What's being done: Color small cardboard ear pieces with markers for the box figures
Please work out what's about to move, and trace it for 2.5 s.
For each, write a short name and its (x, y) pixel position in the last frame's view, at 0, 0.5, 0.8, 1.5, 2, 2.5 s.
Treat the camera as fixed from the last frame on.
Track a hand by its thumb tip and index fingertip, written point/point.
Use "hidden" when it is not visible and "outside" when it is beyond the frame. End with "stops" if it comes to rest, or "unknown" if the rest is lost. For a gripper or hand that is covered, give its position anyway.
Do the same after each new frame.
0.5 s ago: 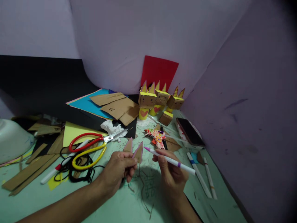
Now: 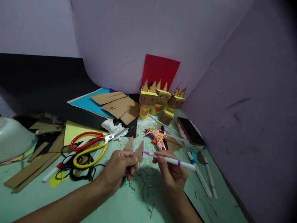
white marker with purple tip: (169, 160) (171, 162) (166, 164) (165, 163) (167, 158) (158, 159)
right hand: (159, 158)/(156, 155) (159, 160)/(157, 157) (157, 161)/(153, 163) (157, 160)/(152, 162) (157, 152)/(157, 147) (143, 156)/(149, 150)

